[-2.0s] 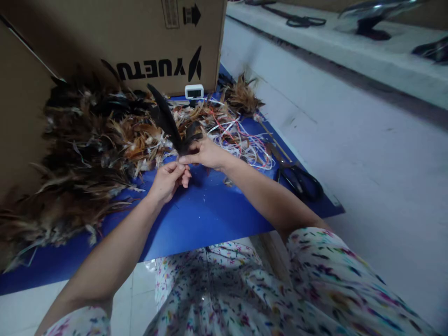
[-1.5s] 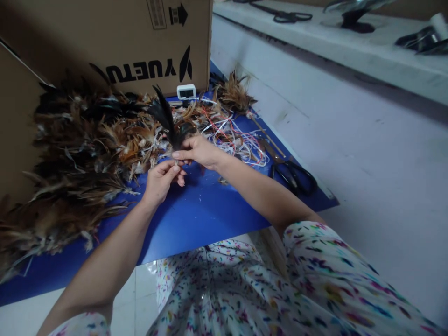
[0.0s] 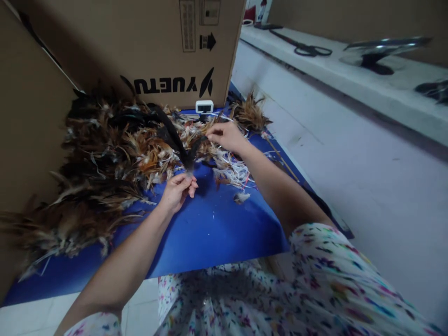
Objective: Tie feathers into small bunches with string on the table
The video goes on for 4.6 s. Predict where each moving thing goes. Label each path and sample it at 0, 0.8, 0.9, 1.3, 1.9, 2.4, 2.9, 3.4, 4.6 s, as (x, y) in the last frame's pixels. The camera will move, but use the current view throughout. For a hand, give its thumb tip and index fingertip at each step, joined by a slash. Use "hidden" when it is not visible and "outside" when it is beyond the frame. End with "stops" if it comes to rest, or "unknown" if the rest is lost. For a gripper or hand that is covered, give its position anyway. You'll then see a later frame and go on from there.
bunch of long black feathers: (181, 149) (182, 147) (181, 145) (176, 145) (174, 145) (191, 148) (193, 150) (193, 149) (200, 150)
single curved black feather: hidden (207, 107) (207, 108) (212, 100) (213, 148) (212, 162) (210, 167) (228, 155) (234, 174)
left hand: (196, 177)/(194, 181) (194, 171)/(195, 177) (194, 171)/(195, 177) (192, 170)/(192, 175) (191, 171)/(189, 175) (202, 179)/(201, 183) (201, 178)/(199, 183) (203, 180)/(201, 184) (208, 186)/(206, 188)
right hand: (208, 138)/(205, 138) (211, 116)/(207, 114) (213, 112)/(209, 110) (218, 100)/(216, 103) (219, 149)/(219, 153) (214, 163)/(216, 165) (201, 186)/(204, 177) (209, 173)/(211, 172) (204, 182)/(207, 179)

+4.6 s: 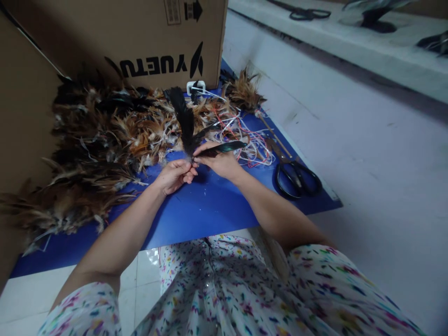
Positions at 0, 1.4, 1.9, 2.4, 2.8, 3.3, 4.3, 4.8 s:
bunch of long black feathers: (186, 126) (193, 130) (160, 116) (149, 118) (148, 116) (141, 113) (105, 108) (105, 106)
left hand: (197, 164)/(196, 166) (195, 169)/(195, 171) (182, 151)/(178, 158) (171, 147)/(171, 151) (173, 146)/(172, 152) (169, 142)/(167, 149) (142, 133)/(145, 140) (144, 134)/(146, 141)
right hand: (191, 157)/(195, 156) (193, 153)/(198, 152) (214, 143)/(216, 141) (216, 159)/(215, 161) (229, 142)/(226, 141) (230, 179)/(225, 179) (189, 161)/(185, 159) (176, 141)/(173, 143)

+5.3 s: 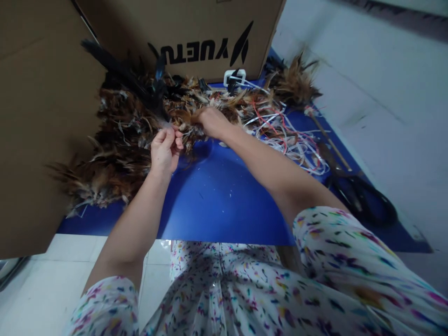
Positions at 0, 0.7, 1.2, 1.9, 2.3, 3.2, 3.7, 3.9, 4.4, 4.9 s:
bunch of long black feathers: (145, 91) (151, 93) (149, 98) (145, 100) (169, 101) (166, 101) (164, 100) (164, 103) (166, 99) (176, 99)
tuft of pale brown feathers: hidden (207, 108) (217, 102) (209, 74) (224, 30) hidden hidden hidden hidden hidden
left hand: (175, 121)/(175, 130) (179, 124)/(180, 131) (173, 127)/(175, 131) (171, 126)/(173, 131) (186, 134)/(187, 137) unknown

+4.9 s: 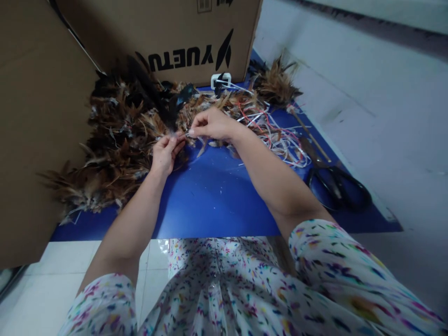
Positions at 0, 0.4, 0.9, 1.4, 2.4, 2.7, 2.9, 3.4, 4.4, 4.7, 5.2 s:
bunch of long black feathers: (163, 105) (149, 104) (124, 112) (125, 113) (132, 112) (161, 98) (171, 102) (150, 90) (175, 110) (175, 109) (169, 110)
white string: (186, 134) (194, 129) (194, 123) (198, 123) (199, 129) (195, 134) (194, 136) (192, 144) (195, 145) (190, 150) (191, 148)
left hand: (176, 136)/(176, 140) (167, 132)/(168, 138) (153, 130)/(156, 135) (154, 129)/(157, 135) (159, 131)/(162, 138) (168, 135)/(167, 136) (169, 137)/(168, 139) (170, 129)/(171, 136) (190, 142)/(189, 149) stops
right hand: (191, 134)/(193, 134) (213, 121)/(213, 122) (219, 112)/(224, 111) (226, 103)/(234, 104) (232, 110)/(233, 105) (215, 119)/(218, 112) (216, 120)/(215, 115) (210, 122)/(206, 119) (197, 140)/(194, 142) (193, 152)/(194, 147) (195, 149)/(195, 149)

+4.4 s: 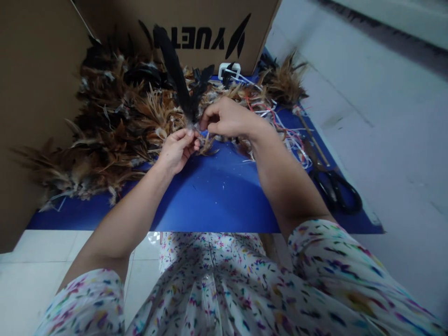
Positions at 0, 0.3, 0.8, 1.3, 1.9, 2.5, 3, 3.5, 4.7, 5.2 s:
white string: (201, 134) (196, 140) (197, 138) (202, 131) (205, 125) (201, 131) (198, 134) (201, 130) (200, 130) (198, 128)
red string: hidden hidden hidden (204, 127) (212, 123) (219, 133) hidden hidden (205, 134) (200, 137)
right hand: (204, 129)/(200, 131) (198, 142)/(200, 136) (201, 139)/(202, 139) (202, 124)/(209, 125) (205, 99)/(218, 106) (213, 95)/(219, 101) (197, 137)/(195, 130) (201, 129)/(199, 124) (207, 122)/(205, 126) (202, 118)/(202, 121)

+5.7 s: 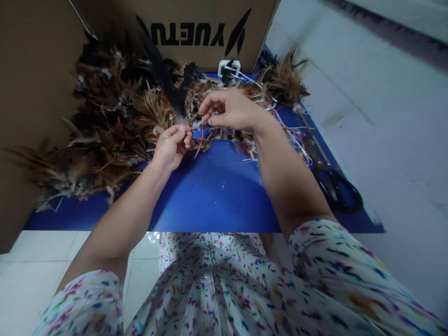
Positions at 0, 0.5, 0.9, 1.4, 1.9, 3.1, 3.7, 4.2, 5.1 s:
white string: (196, 125) (197, 123) (197, 122) (196, 126) (196, 127) (197, 122) (197, 122) (196, 123) (219, 102)
red string: (200, 140) (178, 104) (182, 104) (185, 105) hidden (206, 116) (206, 117) (205, 115) (255, 79)
right hand: (206, 125)/(201, 119) (206, 116)/(204, 113) (208, 111)/(207, 108) (204, 125)/(199, 121) (202, 122)/(201, 127) (211, 116)/(210, 117) (212, 116)/(213, 116) (210, 111)/(212, 113) (261, 76)/(262, 78)

